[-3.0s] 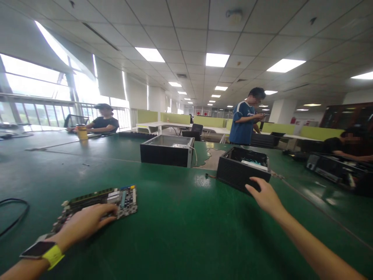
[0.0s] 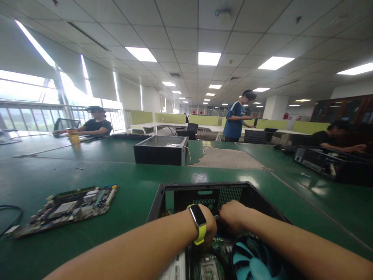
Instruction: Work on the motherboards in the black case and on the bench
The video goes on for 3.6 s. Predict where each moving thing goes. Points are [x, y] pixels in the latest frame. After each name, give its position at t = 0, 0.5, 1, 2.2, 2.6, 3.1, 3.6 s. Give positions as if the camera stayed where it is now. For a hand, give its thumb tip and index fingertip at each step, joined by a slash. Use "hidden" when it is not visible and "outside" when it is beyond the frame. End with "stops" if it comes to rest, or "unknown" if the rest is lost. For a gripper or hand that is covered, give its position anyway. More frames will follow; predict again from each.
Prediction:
left hand: [216, 250]/[208, 243] [200, 248]/[202, 238] [200, 247]/[202, 240] [205, 249]/[205, 238] [203, 250]/[205, 240] [204, 247]/[204, 240] [204, 251]/[204, 243]

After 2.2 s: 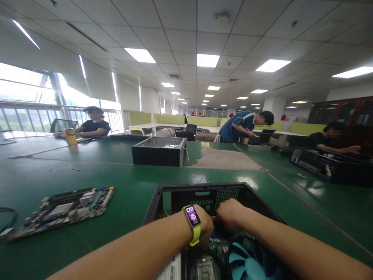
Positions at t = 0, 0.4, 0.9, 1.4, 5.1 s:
loose motherboard: [68, 211] [68, 211] [68, 211] [68, 211] [77, 210]
black computer case with teal fan: [213, 241] [213, 242] [214, 242] [213, 242] [228, 165]
left hand: [202, 251]/[202, 239] [200, 252]/[202, 242] [201, 249]/[201, 242] [201, 252]/[201, 244] [90, 209]/[96, 205]
right hand: [229, 229]/[225, 221] [228, 227]/[225, 221] [229, 228]/[225, 221] [229, 229]/[225, 220] [229, 185]/[231, 175]

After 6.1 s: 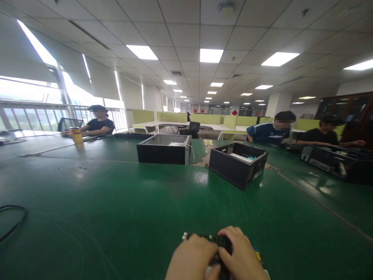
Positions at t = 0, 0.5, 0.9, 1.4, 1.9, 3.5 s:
left hand: [208, 258]/[213, 243] [188, 239]/[193, 239] [186, 237]/[192, 236] [187, 239]/[192, 239] stops

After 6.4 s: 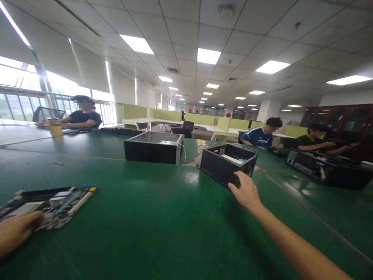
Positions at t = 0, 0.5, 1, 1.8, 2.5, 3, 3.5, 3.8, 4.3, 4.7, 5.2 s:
loose motherboard: hidden hidden [43, 206] [70, 202] stops
black computer case with teal fan: [228, 165] [227, 163] [228, 164] [235, 191] [212, 254] [207, 248] [205, 242] stops
right hand: [231, 183]/[234, 173] [229, 163]/[235, 156] [229, 165]/[235, 166] [239, 204]/[254, 218] [225, 218]/[233, 220] [225, 237]/[221, 227] [219, 231]/[216, 224] [221, 233]/[217, 226] [221, 237]/[217, 228] stops

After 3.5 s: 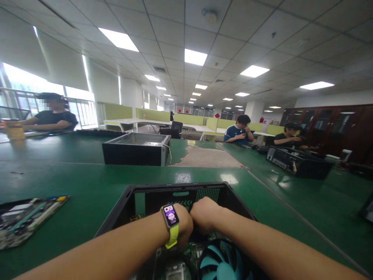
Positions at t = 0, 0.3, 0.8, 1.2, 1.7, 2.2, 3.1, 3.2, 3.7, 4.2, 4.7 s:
left hand: [176, 253]/[176, 246] [174, 256]/[176, 246] [186, 253]/[186, 244] [176, 253]/[178, 245] [174, 254]/[178, 244] [175, 254]/[177, 245] [175, 260]/[181, 245] [175, 258]/[182, 242] [183, 253]/[185, 236] [184, 257]/[186, 235] [186, 254]/[188, 233]
right hand: [198, 229]/[197, 223] [200, 232]/[197, 225] [200, 236]/[197, 227] [200, 233]/[198, 225] [202, 235]/[198, 227] [201, 234]/[198, 224] [204, 235]/[200, 223] [204, 234]/[200, 222] [203, 233]/[199, 221] [204, 234]/[200, 222] [200, 234]/[200, 219]

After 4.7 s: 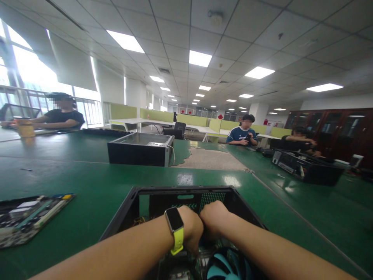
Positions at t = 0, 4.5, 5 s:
loose motherboard: [18, 218] [81, 219] [155, 263]
black computer case with teal fan: [188, 244] [215, 165] [215, 165]
left hand: [192, 262]/[193, 239] [112, 231]/[112, 225] unknown
right hand: [206, 239]/[205, 224] [192, 228]/[192, 225] [179, 239]/[180, 224]

